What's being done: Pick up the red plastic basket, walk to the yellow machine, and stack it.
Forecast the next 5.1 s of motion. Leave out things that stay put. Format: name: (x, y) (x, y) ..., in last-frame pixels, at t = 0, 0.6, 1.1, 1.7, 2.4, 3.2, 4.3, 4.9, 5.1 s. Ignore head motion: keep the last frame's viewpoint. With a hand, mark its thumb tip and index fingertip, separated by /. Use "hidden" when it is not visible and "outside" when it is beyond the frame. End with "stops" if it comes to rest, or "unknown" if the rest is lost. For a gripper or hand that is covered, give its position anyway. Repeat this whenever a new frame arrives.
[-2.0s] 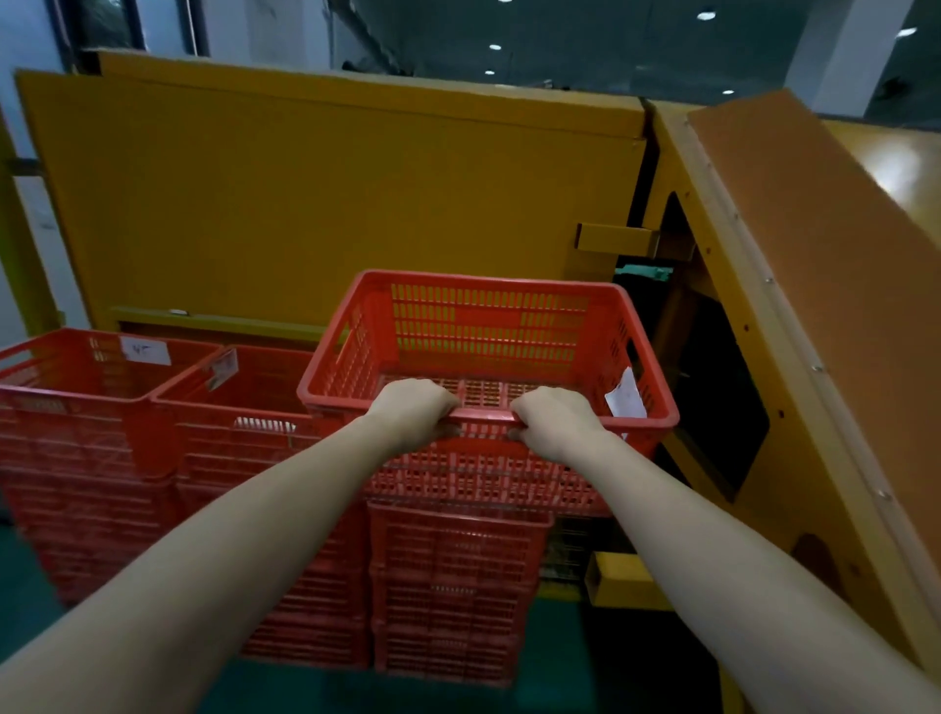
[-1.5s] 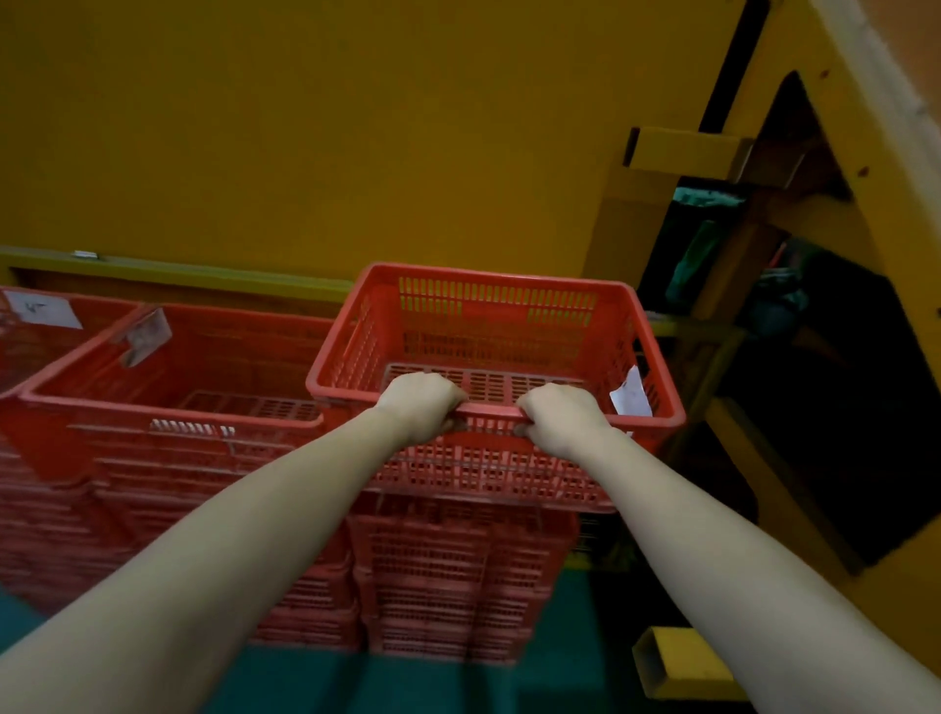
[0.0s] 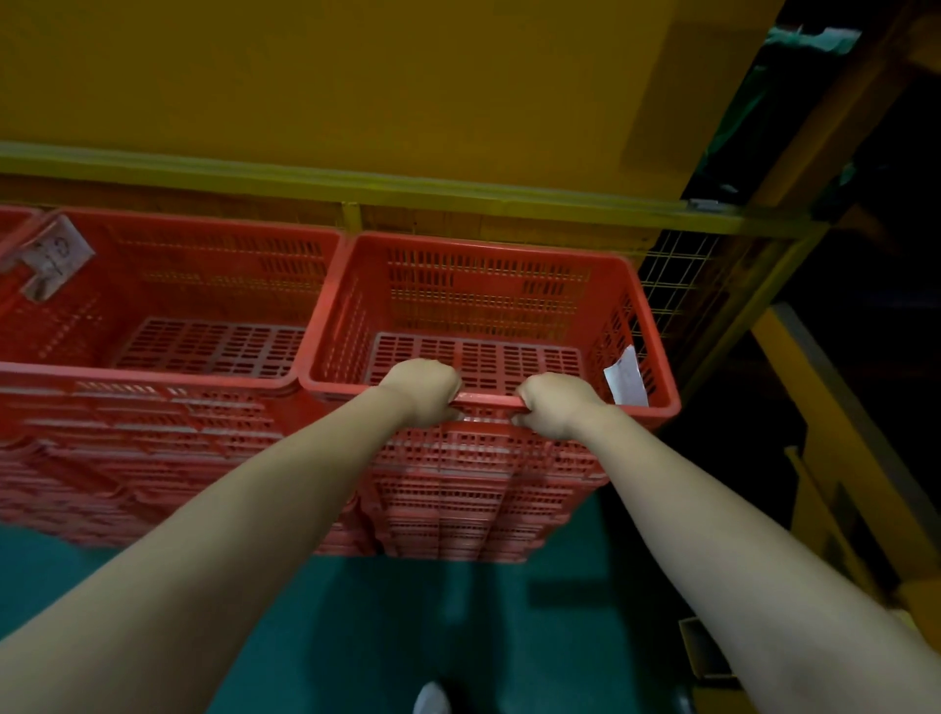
left hand: (459, 413)/(438, 401) (453, 380)/(436, 351) (193, 418)/(159, 386) unknown
right hand: (513, 418)/(532, 418) (490, 361)/(486, 330) (283, 371)/(259, 335) unknown

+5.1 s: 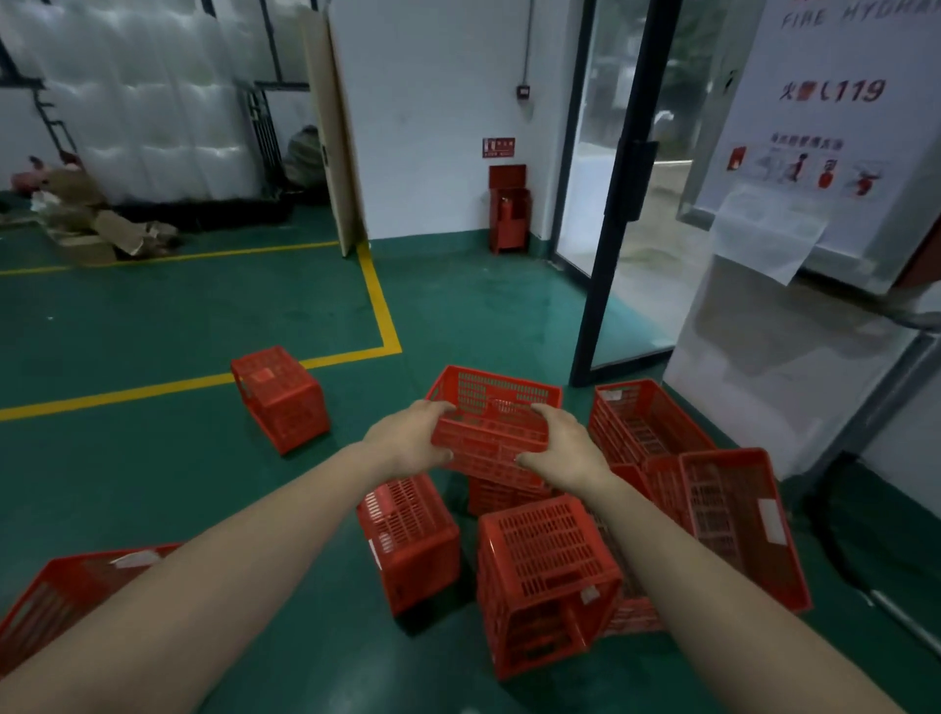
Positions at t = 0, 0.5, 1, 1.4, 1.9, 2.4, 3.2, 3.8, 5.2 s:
red plastic basket: (494, 423) (494, 423) (494, 423) (489, 417) (493, 407) (515, 375) (712, 659) hidden hidden
left hand: (454, 453)/(452, 401) (463, 372)/(469, 352) (462, 420)/(471, 409) (460, 434)/(465, 435) (472, 406)/(473, 405) (484, 364)/(484, 364) (655, 580)/(669, 569) unknown
right hand: (517, 455)/(532, 401) (493, 384)/(502, 363) (493, 430)/(495, 418) (496, 440)/(491, 444) (498, 414)/(503, 419) (514, 378)/(525, 382) (674, 671)/outside unknown

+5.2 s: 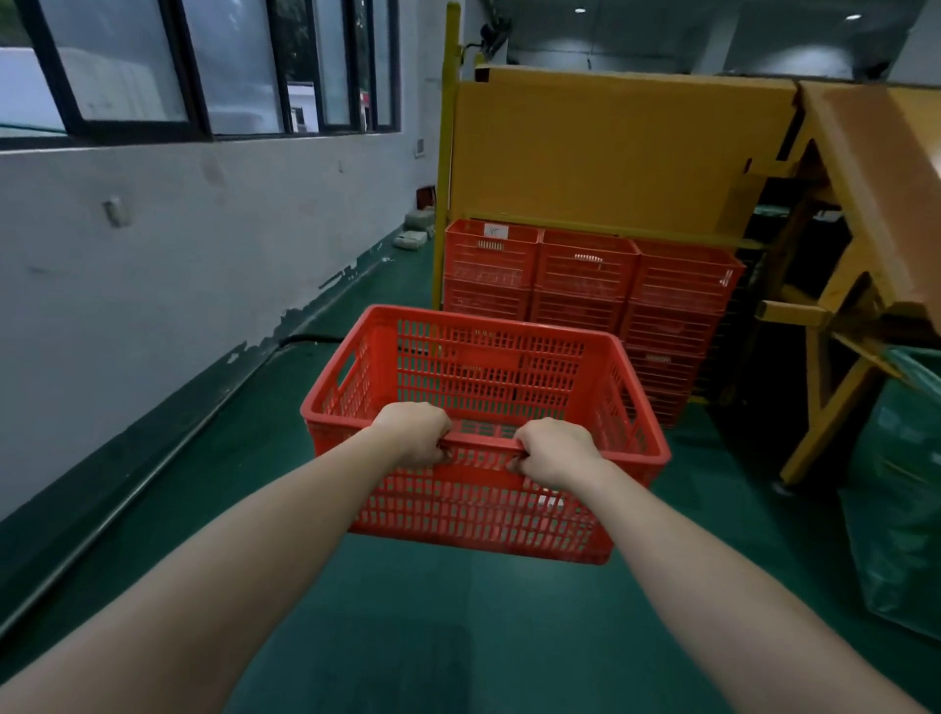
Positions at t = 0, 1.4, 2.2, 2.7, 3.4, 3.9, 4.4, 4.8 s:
red plastic basket: (484, 433) (479, 311) (468, 383) (466, 384) (467, 381) (470, 356) stops
left hand: (450, 451)/(437, 441) (467, 322)/(464, 322) (457, 394)/(456, 394) (454, 399)/(452, 399) (457, 395)/(453, 395) (463, 372)/(462, 368) (489, 298)/(493, 296) (526, 282)/(535, 279)
right hand: (508, 462)/(524, 461) (486, 324)/(491, 326) (472, 397)/(476, 398) (471, 401)/(474, 403) (473, 399)/(477, 401) (478, 375)/(480, 370) (502, 298)/(508, 297) (537, 282)/(551, 279)

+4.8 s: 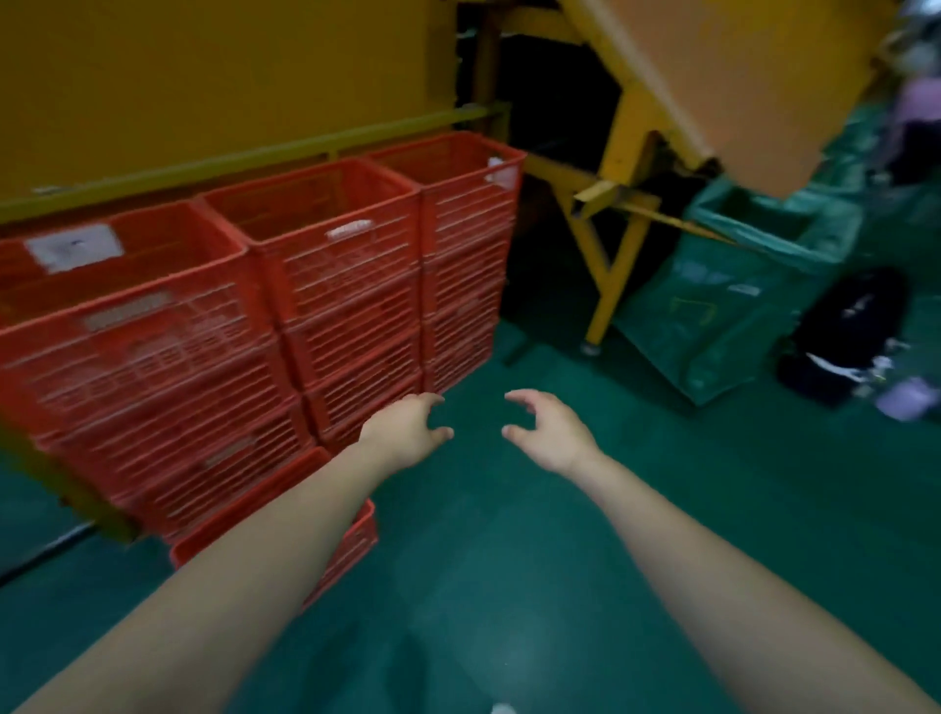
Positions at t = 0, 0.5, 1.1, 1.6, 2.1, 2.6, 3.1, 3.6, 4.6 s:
left hand: (453, 430)/(441, 397) (908, 560)/(886, 504) outside unknown
right hand: (503, 427)/(507, 392) outside unknown

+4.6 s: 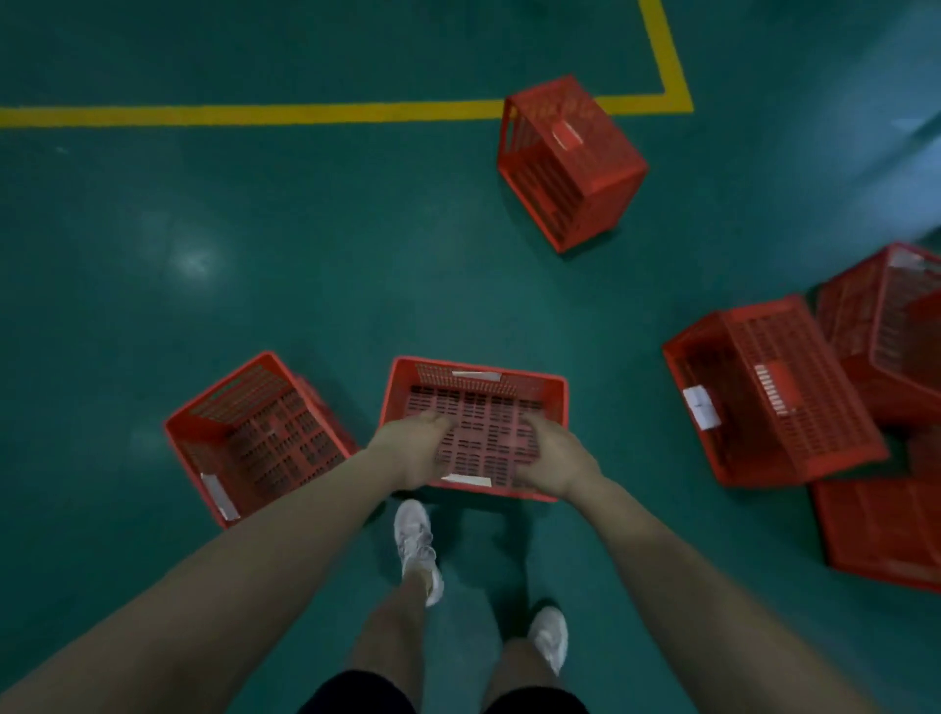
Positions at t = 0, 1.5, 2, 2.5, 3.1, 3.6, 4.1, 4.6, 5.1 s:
red plastic basket with handwritten label: (475, 427) (472, 422) (498, 448) (572, 500) outside outside hidden hidden hidden
left hand: (451, 465)/(455, 418) (436, 483)/(455, 471) (468, 481)/(479, 468) (542, 498)/(556, 496) outside outside unknown
right hand: (508, 471)/(511, 424) (481, 495)/(474, 477) unknown

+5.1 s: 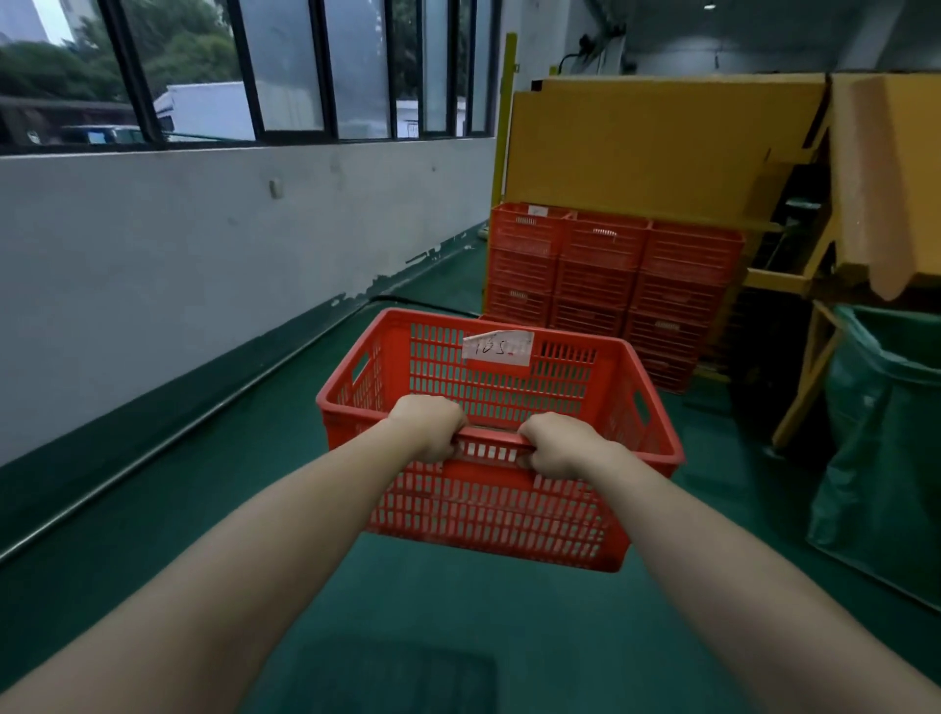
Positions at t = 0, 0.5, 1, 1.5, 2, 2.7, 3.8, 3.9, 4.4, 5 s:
red plastic basket with handwritten label: (498, 437) (494, 314) (483, 268) (493, 252) (497, 244) (497, 283) (502, 307) (502, 307) (502, 306) (503, 297)
left hand: (458, 442)/(458, 438) (468, 314)/(468, 314) (461, 265)/(461, 265) (476, 247)/(477, 249) (483, 241)/(483, 242) (486, 282)/(486, 283) (492, 307)/(492, 306) (492, 308)/(491, 307) (492, 308)/(490, 308) (496, 295)/(496, 295)
right hand: (520, 458)/(524, 457) (508, 320)/(509, 320) (487, 271)/(489, 272) (497, 253)/(498, 255) (500, 245)/(501, 247) (499, 286)/(499, 288) (503, 311)/(504, 311) (504, 311)/(505, 312) (504, 311)/(504, 311) (504, 300)/(508, 296)

